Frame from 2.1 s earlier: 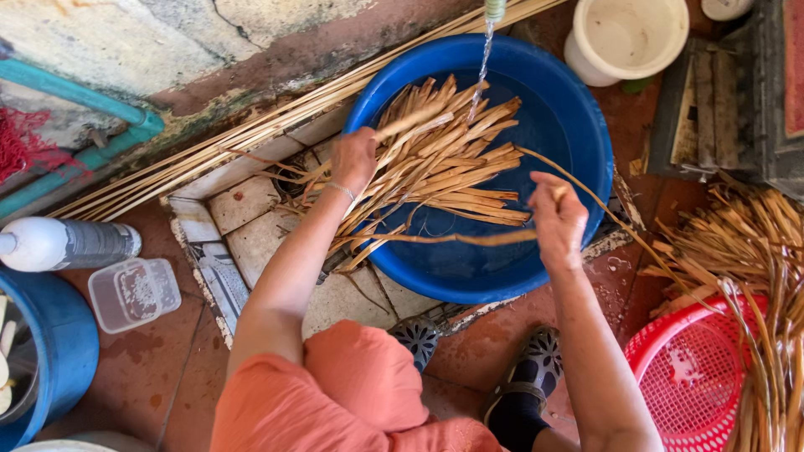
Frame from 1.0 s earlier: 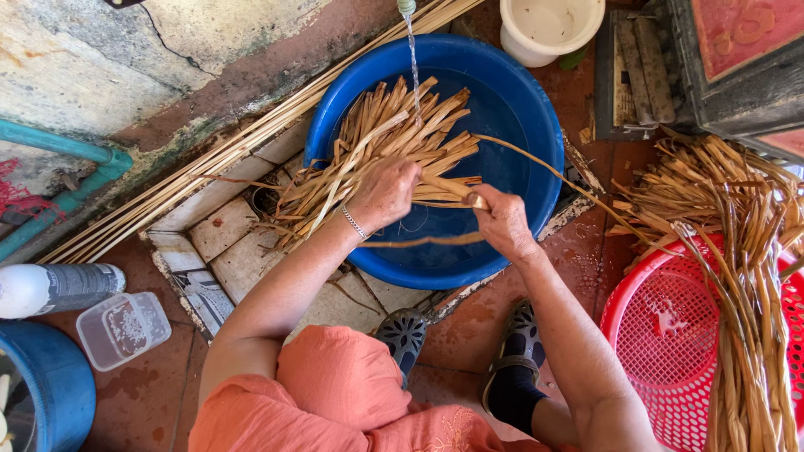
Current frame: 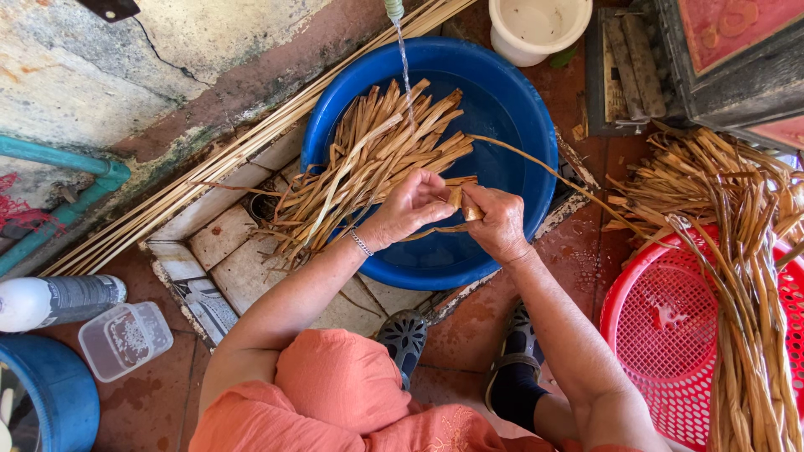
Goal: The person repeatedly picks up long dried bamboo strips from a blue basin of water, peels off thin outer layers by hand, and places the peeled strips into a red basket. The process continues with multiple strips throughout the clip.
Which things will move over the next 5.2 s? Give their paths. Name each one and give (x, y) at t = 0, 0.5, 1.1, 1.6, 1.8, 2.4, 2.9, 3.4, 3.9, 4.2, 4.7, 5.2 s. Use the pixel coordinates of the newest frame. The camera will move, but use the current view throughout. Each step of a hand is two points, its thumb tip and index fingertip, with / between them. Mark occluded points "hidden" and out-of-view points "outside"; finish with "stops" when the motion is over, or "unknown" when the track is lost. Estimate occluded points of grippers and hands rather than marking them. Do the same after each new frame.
bunch of long dried strips: (460, 213) (462, 210) (465, 201) (481, 218) (479, 223) (463, 232) (475, 223) (469, 225) (463, 213) (463, 217) (459, 216) (467, 198)
left hand: (448, 207)/(444, 189) (452, 210)/(456, 187) (446, 193)/(454, 176) (431, 231)/(422, 244) (379, 177)/(373, 177) (396, 187)/(411, 185) (419, 208)/(429, 205) (417, 168)/(422, 160) (440, 202)/(440, 211) (446, 212)/(457, 188) (446, 205)/(451, 192) (440, 194)/(448, 175)
right hand: (464, 192)/(463, 186) (461, 195)/(461, 186) (474, 170)/(464, 157) (566, 147)/(552, 162) (548, 155)/(543, 172) (489, 175)/(485, 150) (486, 183)/(482, 188) (458, 200)/(456, 198) (465, 194)/(466, 187) (461, 197)/(462, 187) (460, 208)/(455, 189) (483, 165)/(463, 159)

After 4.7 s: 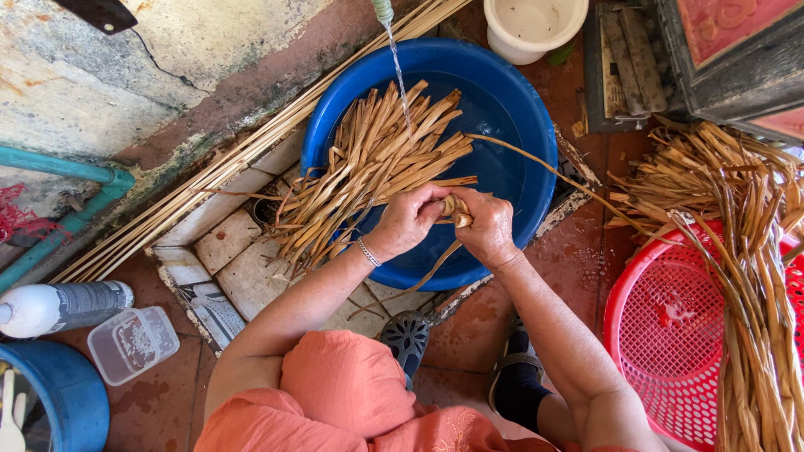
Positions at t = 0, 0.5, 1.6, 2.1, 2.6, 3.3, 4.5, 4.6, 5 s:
bunch of long dried strips: (457, 216) (465, 198) (478, 251) (468, 236) (467, 208) (458, 219) (463, 218) (461, 217) (452, 221)
left hand: (444, 206)/(449, 193) (438, 195)/(446, 176) (392, 194)/(386, 185) (403, 248)/(415, 257) (436, 207)/(429, 185) (406, 184)/(409, 185) (448, 224)/(451, 201) (445, 223)/(445, 206) (426, 211)/(428, 215)
right hand: (458, 208)/(453, 190) (480, 165)/(460, 159) (491, 187)/(496, 181) (515, 184)/(506, 181) (485, 172)/(486, 165) (465, 207)/(452, 193) (457, 207)/(456, 198) (455, 209)/(453, 200) (444, 208)/(443, 204)

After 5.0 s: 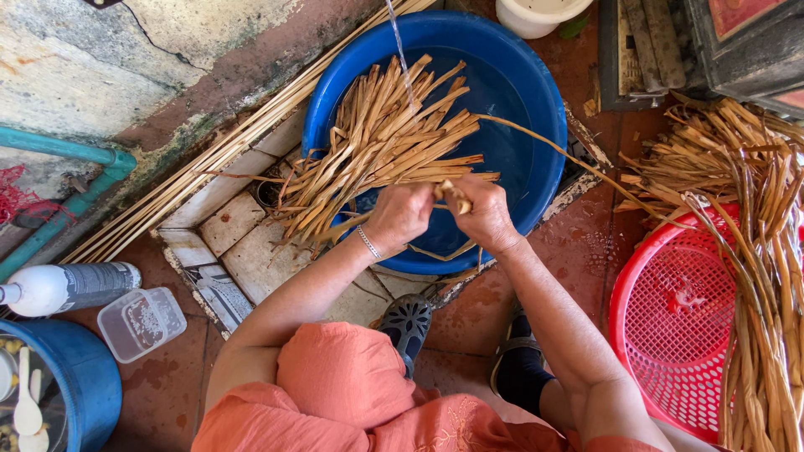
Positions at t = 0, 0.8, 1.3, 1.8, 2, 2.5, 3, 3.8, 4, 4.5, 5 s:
bunch of long dried strips: (455, 203) (468, 200) (516, 183) (553, 177) (575, 186) (510, 169) (539, 167) (436, 196) (411, 212) (423, 208) (456, 196)
left hand: (429, 193)/(430, 197) (468, 172)/(468, 179) (502, 197)/(496, 217) (494, 231)/(484, 249) (476, 255)/(465, 266) (460, 231)/(444, 144) (500, 200)/(491, 182) (397, 221)/(404, 211) (381, 226)/(384, 224) (403, 233)/(405, 219) outside
right hand: (446, 190)/(446, 186) (484, 147)/(467, 146) (579, 121)/(565, 125) (666, 111)/(649, 106) (741, 129)/(717, 117) (561, 107)/(554, 111) (709, 54)/(678, 80) (492, 181)/(491, 177) (435, 229)/(435, 228) (445, 212)/(445, 204) (506, 155)/(499, 175)

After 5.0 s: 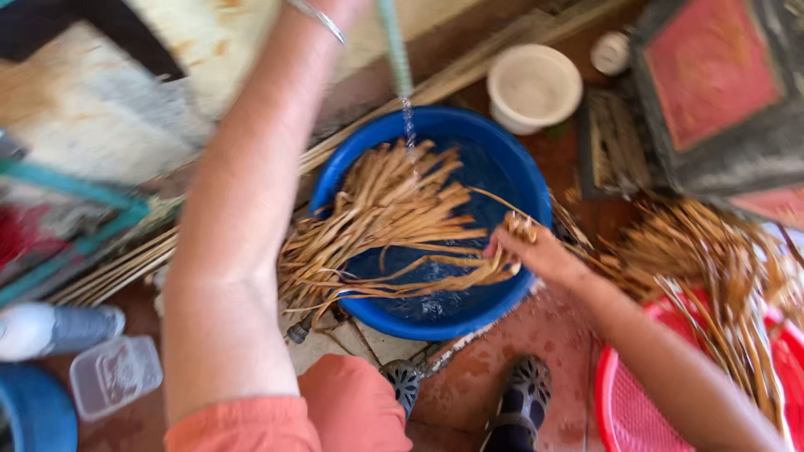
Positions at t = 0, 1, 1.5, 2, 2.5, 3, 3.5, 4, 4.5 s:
bunch of long dried strips: (452, 266) (749, 421) outside (799, 445) (799, 445) hidden hidden hidden hidden
small bunch of long dried strips: hidden hidden hidden hidden hidden (435, 261) (449, 257) (502, 260) (562, 243)
right hand: (499, 232)/(492, 249) outside outside outside (697, 326)/(726, 311) (659, 329)/(675, 312) (522, 304)/(513, 274) (533, 261)/(537, 250) (603, 215)/(585, 225)

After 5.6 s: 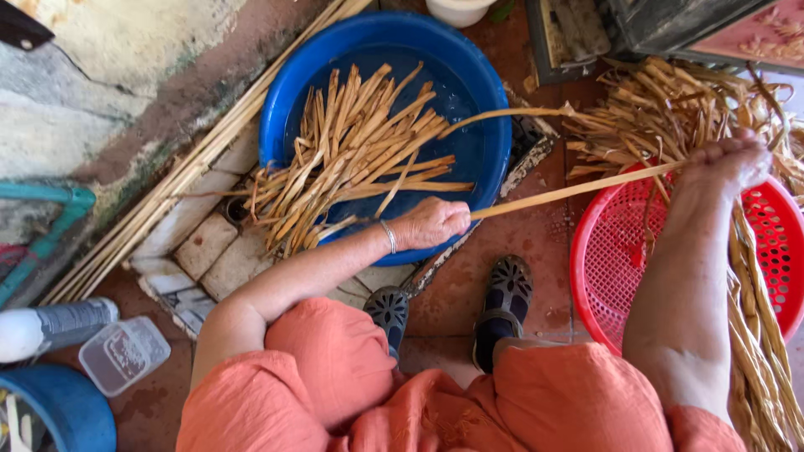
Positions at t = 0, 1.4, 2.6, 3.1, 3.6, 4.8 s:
small bunch of long dried strips: (553, 196) (492, 182) (564, 187) (540, 205) (607, 215) (466, 183)
left hand: (467, 220)/(458, 231) (463, 195)/(465, 183) (463, 221)/(454, 236) (387, 235)/(387, 237) (386, 202)/(386, 203) (419, 177)/(427, 153)
right hand: (774, 138)/(756, 125) (521, 140)/(516, 142) (730, 132)/(712, 128) (699, 120)/(676, 127) (775, 132)/(773, 155) (484, 174)/(476, 167)

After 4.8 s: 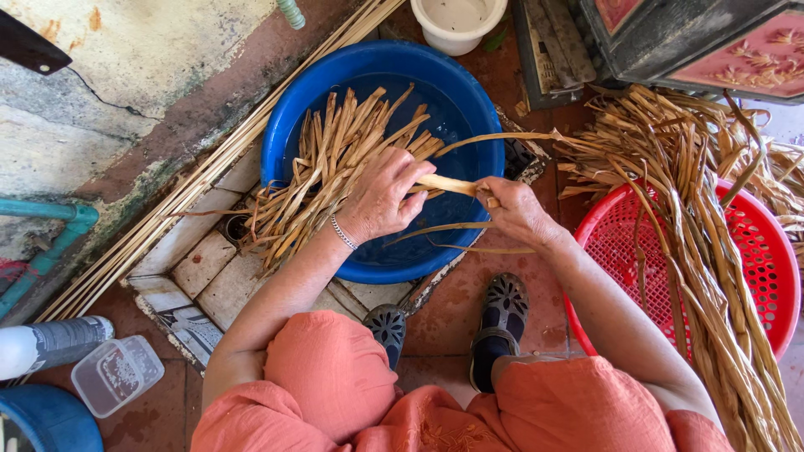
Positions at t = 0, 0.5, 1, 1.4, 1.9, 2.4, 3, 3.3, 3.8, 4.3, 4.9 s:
small bunch of long dried strips: (462, 201) (450, 203) (449, 203) (450, 203) (455, 203) (470, 196) (462, 220) (496, 199) (513, 190) (548, 194) (583, 184)
left hand: (417, 195)/(425, 172) (427, 206)/(423, 221) (416, 189)/(412, 179) (424, 188)/(426, 184) (448, 207)/(447, 188) (436, 188)/(444, 173) (473, 191)/(473, 209) (486, 213)/(474, 239) (487, 215)/(482, 239) (452, 249)/(445, 260) (383, 233)/(393, 222)
right hand: (479, 193)/(472, 186) (474, 185)/(470, 181) (455, 202)/(452, 200) (458, 200)/(456, 196) (454, 203)/(453, 195) (479, 168)/(472, 154) (474, 167)/(450, 174) (549, 129)/(537, 140) (584, 122)/(573, 125) (735, 110)/(709, 111) (746, 127)/(729, 154)

